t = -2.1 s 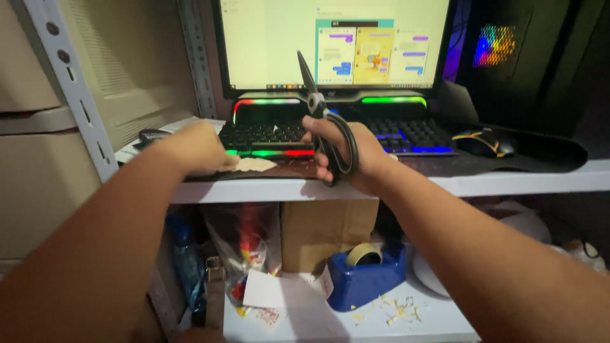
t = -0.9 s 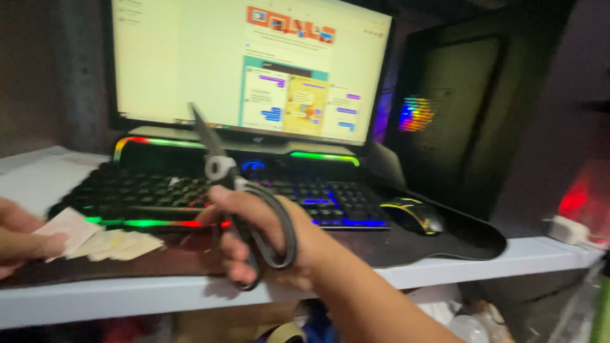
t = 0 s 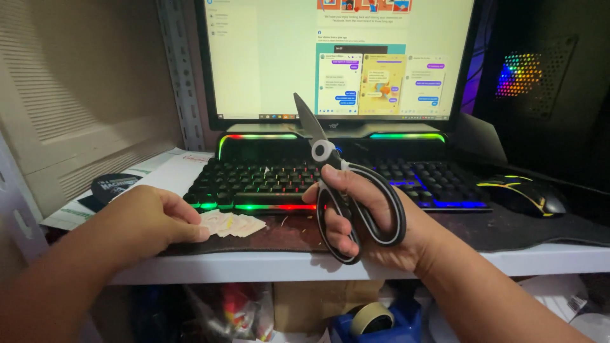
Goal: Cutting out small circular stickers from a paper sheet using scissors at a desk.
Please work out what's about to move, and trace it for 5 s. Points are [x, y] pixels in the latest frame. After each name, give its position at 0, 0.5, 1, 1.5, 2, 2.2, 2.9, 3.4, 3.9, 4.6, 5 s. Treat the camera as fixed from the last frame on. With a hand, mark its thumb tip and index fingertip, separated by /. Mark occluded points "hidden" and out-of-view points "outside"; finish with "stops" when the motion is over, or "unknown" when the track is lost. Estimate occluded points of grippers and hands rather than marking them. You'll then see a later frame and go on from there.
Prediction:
black and white scissors: [330, 164] [330, 164] [330, 164] [331, 162] [331, 162] [331, 162] [333, 162] [333, 162] [336, 161] [369, 245] [378, 240]
small white sticker with red print: [210, 222] [212, 222] [213, 222] [207, 226] [266, 171] [296, 176] [298, 190] [298, 192] [291, 178] [311, 183] [337, 195]
left hand: [208, 236]/[199, 234] [213, 237]/[196, 227] [213, 236]/[196, 228] [209, 230]/[191, 229] [258, 169]/[262, 156] [288, 171]/[293, 162] [304, 184]/[293, 184] [303, 185]/[295, 181] [294, 176]/[297, 170] [316, 182]/[314, 174] [348, 191]/[340, 179]
right hand: [326, 168]/[305, 204] [326, 168]/[306, 204] [327, 168]/[305, 204] [330, 166]/[308, 202] [331, 169]/[309, 203] [331, 169]/[309, 203] [332, 171]/[306, 207] [330, 176]/[316, 213] [334, 172]/[311, 210] [374, 267]/[339, 276] [400, 257]/[352, 279]

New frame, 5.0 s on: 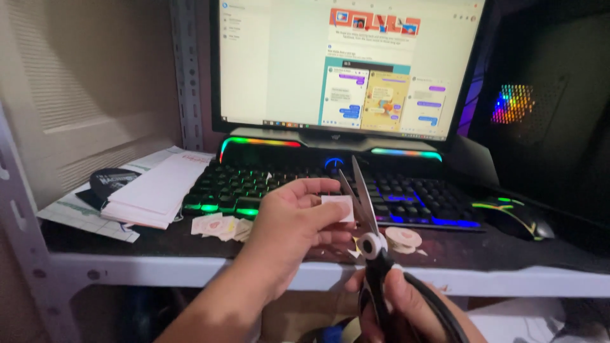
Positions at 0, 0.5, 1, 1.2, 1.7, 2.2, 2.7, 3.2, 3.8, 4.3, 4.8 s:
black and white scissors: [375, 255] [380, 262] [377, 265] [375, 264] [377, 266] [381, 266] [386, 265] [385, 268] stops
left hand: [350, 205]/[341, 192] [355, 211]/[347, 214] [356, 215]/[346, 217] [357, 214]/[346, 217] [356, 214]/[349, 215] [355, 213]/[345, 212] [352, 210]/[349, 210] [343, 211]/[344, 208] [345, 215]/[341, 221] [347, 214]/[342, 220] [348, 212]/[347, 217]
right hand: [397, 274]/[346, 294] [400, 285]/[348, 298] [395, 290]/[347, 304] [397, 284]/[346, 305] [400, 283]/[347, 306] [406, 284]/[350, 306] [410, 282]/[356, 303] [412, 287]/[354, 305] [402, 292]/[351, 308] [402, 293]/[353, 307] [402, 294]/[356, 312]

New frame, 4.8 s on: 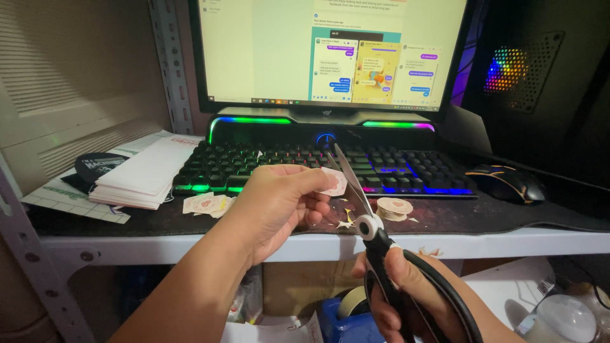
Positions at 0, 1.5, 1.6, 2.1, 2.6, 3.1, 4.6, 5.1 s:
black and white scissors: [372, 236] [379, 244] [379, 245] [381, 246] [383, 248] [384, 250] hidden [394, 256]
right hand: [392, 256]/[349, 278] [400, 263]/[356, 296] [402, 264]/[358, 296] [403, 266]/[358, 296] [408, 264]/[360, 294] [407, 267]/[363, 298] unknown

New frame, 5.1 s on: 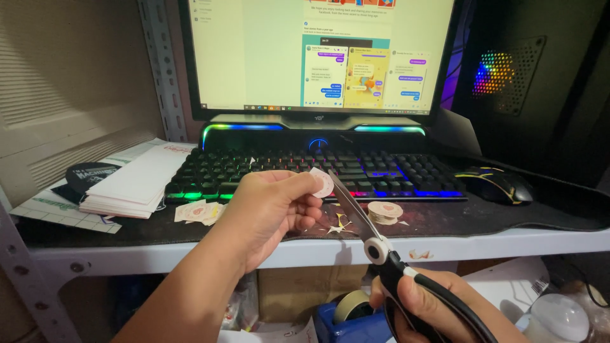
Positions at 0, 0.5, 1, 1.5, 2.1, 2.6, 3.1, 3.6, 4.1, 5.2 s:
black and white scissors: [383, 259] [381, 263] [379, 266] [381, 266] [377, 268] [379, 267] [379, 262] [376, 258] [373, 265] [367, 269]
left hand: [322, 183]/[322, 193] [322, 185]/[320, 194] [320, 186]/[320, 194] [321, 186]/[322, 190] [322, 190]/[321, 195] [321, 192]/[322, 196] [327, 187]/[324, 194] [325, 185]/[322, 192] [322, 187]/[321, 190] [327, 194]/[320, 185]

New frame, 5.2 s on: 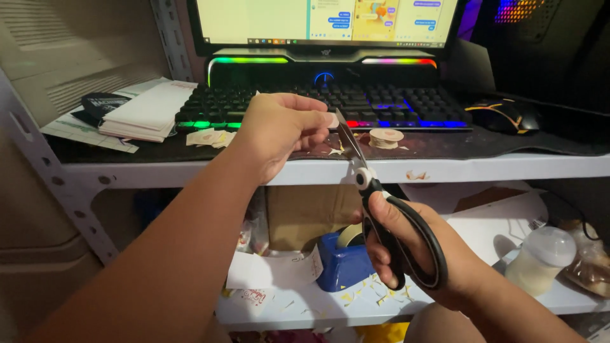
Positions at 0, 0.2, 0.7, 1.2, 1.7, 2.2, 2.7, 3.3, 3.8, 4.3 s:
black and white scissors: [367, 186] [367, 186] [364, 187] [364, 188] [366, 188] [370, 188] [372, 188] [373, 189] [378, 196] [383, 231]
left hand: [332, 120]/[325, 113] [332, 120]/[326, 114] [333, 122]/[326, 115] [333, 122]/[328, 116] [330, 120]/[325, 115] [326, 120]/[326, 114] [325, 119]/[326, 114] [325, 120]/[327, 112] [333, 112]/[325, 108] [363, 118]/[352, 113]
right hand: [373, 195]/[357, 236] [372, 193]/[351, 229] [374, 194]/[347, 228] [372, 194]/[346, 229] [374, 194]/[349, 231] [379, 195]/[357, 236] [381, 198]/[364, 238] [379, 202]/[363, 233] [383, 211]/[384, 268] [376, 258]/[396, 310]

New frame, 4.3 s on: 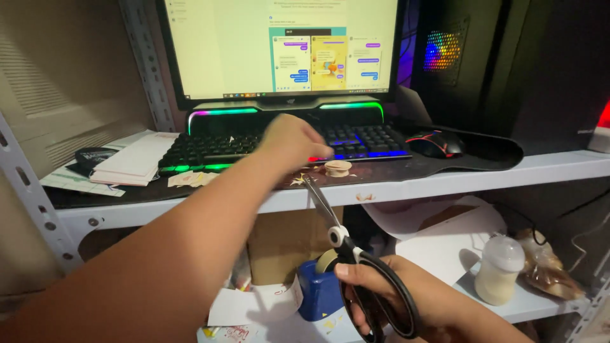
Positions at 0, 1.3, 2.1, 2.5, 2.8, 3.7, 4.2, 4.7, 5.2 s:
black and white scissors: [341, 244] [325, 223] [329, 217] [325, 218] [317, 206] [314, 188] [315, 193] [315, 194] [317, 183]
small white sticker with red print: hidden [291, 162] [308, 177] [304, 174] [293, 161] [290, 144] [292, 149] [293, 151] [297, 144]
left hand: [327, 154]/[319, 151] [286, 160]/[286, 159] [305, 173]/[316, 176] [302, 172]/[305, 178] [289, 160]/[294, 165] [287, 138]/[288, 148] [289, 143]/[293, 151] [288, 144]/[288, 153] [294, 139]/[298, 147]
right hand: [336, 266]/[355, 311] [331, 234]/[324, 281] [343, 226]/[321, 280] [332, 228]/[314, 288] [323, 213]/[318, 259] [321, 193]/[314, 250] [325, 201]/[313, 254] [328, 199]/[314, 261] [322, 180]/[317, 230]

